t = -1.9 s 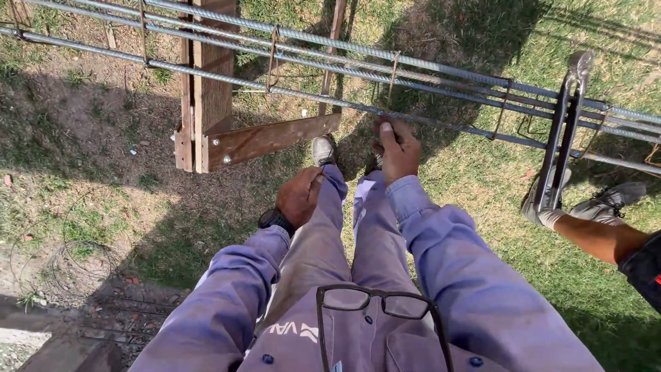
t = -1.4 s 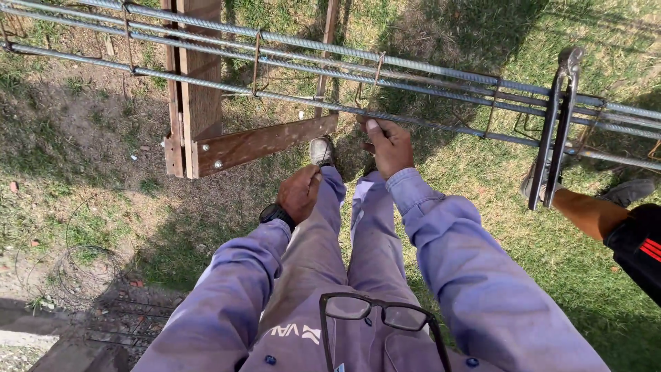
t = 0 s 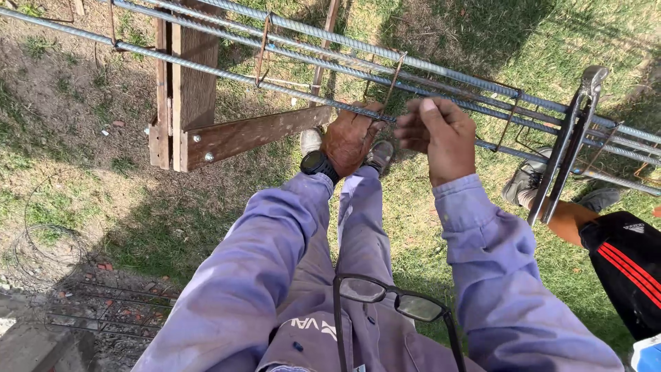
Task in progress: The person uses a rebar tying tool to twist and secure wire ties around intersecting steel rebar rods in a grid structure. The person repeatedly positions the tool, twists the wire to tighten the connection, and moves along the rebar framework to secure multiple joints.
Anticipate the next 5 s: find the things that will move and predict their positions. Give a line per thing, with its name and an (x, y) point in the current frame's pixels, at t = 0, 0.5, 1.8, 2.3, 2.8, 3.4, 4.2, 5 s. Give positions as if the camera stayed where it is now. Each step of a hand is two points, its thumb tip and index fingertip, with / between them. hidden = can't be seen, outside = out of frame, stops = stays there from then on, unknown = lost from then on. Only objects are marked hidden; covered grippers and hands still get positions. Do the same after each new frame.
bundle of thin tie wires: (369, 126) (372, 125) (370, 125) (371, 121) (372, 122) (367, 124) (356, 137) (340, 202)
left hand: (381, 121)/(382, 103) (379, 120)/(383, 103) (386, 119)/(380, 110) (384, 112)/(378, 113) (388, 117)/(383, 116) (383, 121)/(387, 106) (365, 132)/(365, 111) (374, 120)/(359, 110)
right hand: (419, 102)/(405, 104) (387, 108)/(386, 108) (405, 144)/(412, 131) (395, 98)/(387, 101) (409, 93)/(403, 103) (379, 127)/(378, 121) (372, 116)/(386, 119) (383, 125)/(379, 120)

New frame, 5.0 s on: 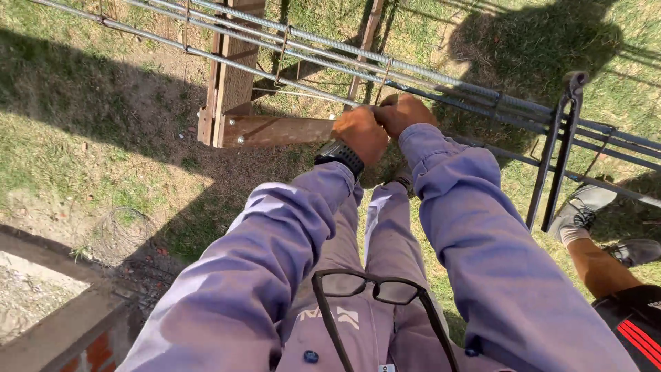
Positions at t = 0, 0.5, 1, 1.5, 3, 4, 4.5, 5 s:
long steel tying pliers: (558, 148) (558, 148) (565, 136) (440, 214) (366, 181) (358, 181) stops
bundle of thin tie wires: (336, 182) (323, 218) (313, 210) (304, 207) hidden (338, 245) (325, 242) (329, 252)
left hand: (379, 120)/(368, 112) (364, 119)/(359, 130) (361, 129)/(371, 124) (361, 126)/(371, 123) (366, 129)/(364, 128) (383, 155)/(370, 169) (390, 185)/(378, 189) (388, 177)/(370, 183)
right hand: (377, 118)/(378, 117) (371, 111)/(380, 118) (518, 173)/(570, 161) (420, 234)/(415, 231) (332, 213)/(346, 214) (323, 224)/(329, 230) (333, 234)/(341, 223) (343, 228)/(347, 230)

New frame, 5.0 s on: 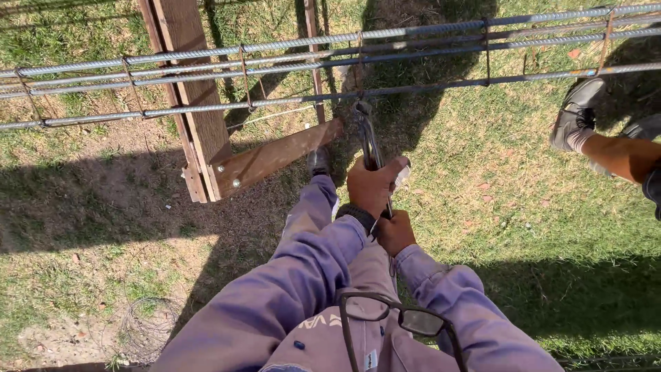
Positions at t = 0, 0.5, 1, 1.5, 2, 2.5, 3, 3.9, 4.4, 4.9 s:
long steel tying pliers: (373, 165) (376, 183) (436, 175) (506, 176) outside outside outside (605, 47) stops
bundle of thin tie wires: (379, 253) (390, 262) (427, 263) (451, 262) (567, 197) (416, 210) (395, 194) (427, 187) (412, 158) (428, 131)
left hand: (405, 151)/(388, 165) (386, 149)/(387, 168) (449, 180)/(440, 196) (482, 213)/(479, 213) (573, 202)/(556, 239) (437, 198)/(424, 207) (400, 184)/(409, 178) (432, 176)/(440, 168) (417, 146)/(421, 143) (428, 119)/(435, 115)
right hand: (374, 222)/(378, 223) (367, 221)/(377, 236) (412, 233)/(436, 230) (482, 234)/(481, 239) outside outside (637, 30)/(644, 35) (502, 111)/(502, 117) (491, 59)/(492, 57) (475, 64)/(459, 70)

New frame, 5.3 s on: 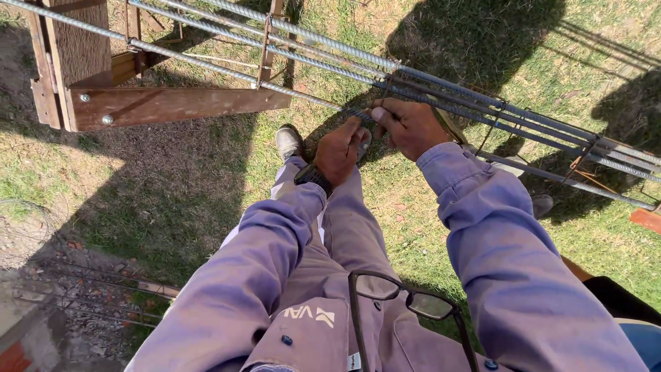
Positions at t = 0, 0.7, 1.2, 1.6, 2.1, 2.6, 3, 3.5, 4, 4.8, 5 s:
bundle of thin tie wires: (352, 139) (365, 134) (367, 125) (369, 126) (369, 127) (366, 130) (366, 128) (368, 126) (368, 126) (353, 138) (325, 213)
left hand: (361, 130)/(366, 120) (373, 120)/(377, 103) (375, 122)/(379, 103) (374, 121)/(375, 106) (376, 119)/(375, 105) (379, 128)/(374, 108) (384, 121)/(374, 115) (380, 119)/(374, 115) (378, 120)/(373, 118) (365, 130)/(366, 119) (356, 142)/(357, 125)
right hand: (377, 109)/(370, 108) (373, 105)/(389, 105) (392, 90)/(411, 96) (400, 98)/(419, 110) (385, 131)/(383, 145) (385, 127)/(385, 130) (401, 137)/(406, 125) (392, 112)/(382, 105) (400, 109)/(387, 108) (367, 118)/(379, 121) (374, 114)/(386, 117)

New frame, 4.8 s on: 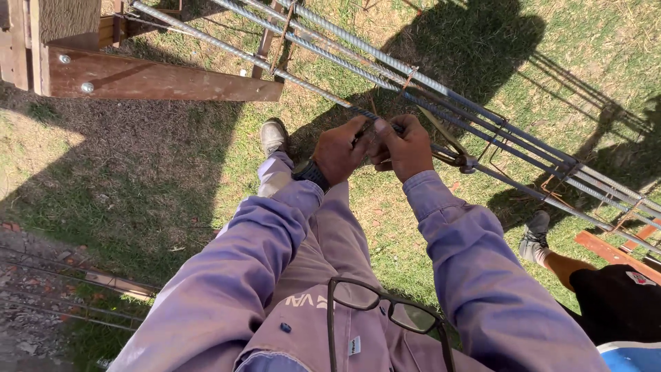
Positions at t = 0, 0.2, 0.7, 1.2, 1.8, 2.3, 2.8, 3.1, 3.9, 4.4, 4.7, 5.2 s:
long steel tying pliers: (446, 145) (446, 145) (446, 145) (446, 145) (482, 168) (391, 217) (363, 210) (361, 205) (366, 164) (350, 200) (344, 197) (343, 197)
bundle of thin tie wires: (358, 138) (323, 211) (299, 218) (343, 224) (310, 203) (313, 209) (318, 213) (323, 216) (327, 223) (330, 227) stops
left hand: (373, 131)/(374, 120) (363, 143)/(365, 126) (372, 132)/(365, 128) (370, 136)/(380, 131) (367, 135)/(381, 131) (368, 130)/(376, 127) (370, 131)/(374, 127) (371, 132)/(374, 129) (375, 168)/(369, 150) (394, 176)/(376, 180) (395, 177)/(374, 182) (372, 196)/(361, 194)
right hand: (377, 120)/(385, 124) (381, 117)/(390, 121) (374, 110)/(378, 116) (383, 116)/(388, 116) (484, 193)/(504, 190) (384, 228)/(369, 226) (363, 214)/(358, 196) (356, 206)/(349, 202) (350, 185)/(365, 187) (315, 236)/(326, 223) (303, 230)/(308, 231) (303, 235)/(314, 231)

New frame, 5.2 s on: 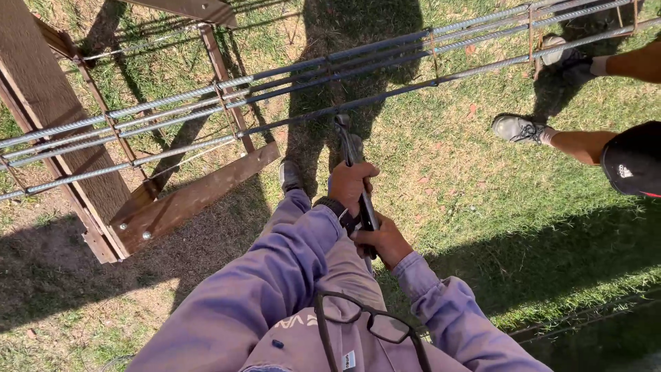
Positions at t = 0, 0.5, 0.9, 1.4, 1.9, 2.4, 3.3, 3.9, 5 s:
long steel tying pliers: (358, 186) (355, 182) (355, 183) (355, 169) (351, 183) (363, 184) (353, 188) (372, 159) (406, 177)
bundle of thin tie wires: (364, 212) (363, 217) (362, 215) (358, 213) (353, 211) (372, 212) (358, 222) (299, 159) (277, 234)
left hand: (377, 169)/(368, 173) (380, 163)/(368, 174) (379, 158)/(370, 177) (386, 161)/(356, 165) (371, 170)/(365, 180) (376, 154)/(376, 173) (342, 159)/(357, 164) (303, 152)/(305, 164) (283, 212)/(291, 227)
right hand: (347, 235)/(355, 226) (361, 238)/(361, 226) (350, 230)/(357, 238) (361, 219)/(366, 221) (346, 233)/(356, 234) (364, 236)/(372, 229) (344, 210)/(353, 215) (383, 193)/(389, 192) (416, 188)/(427, 195)

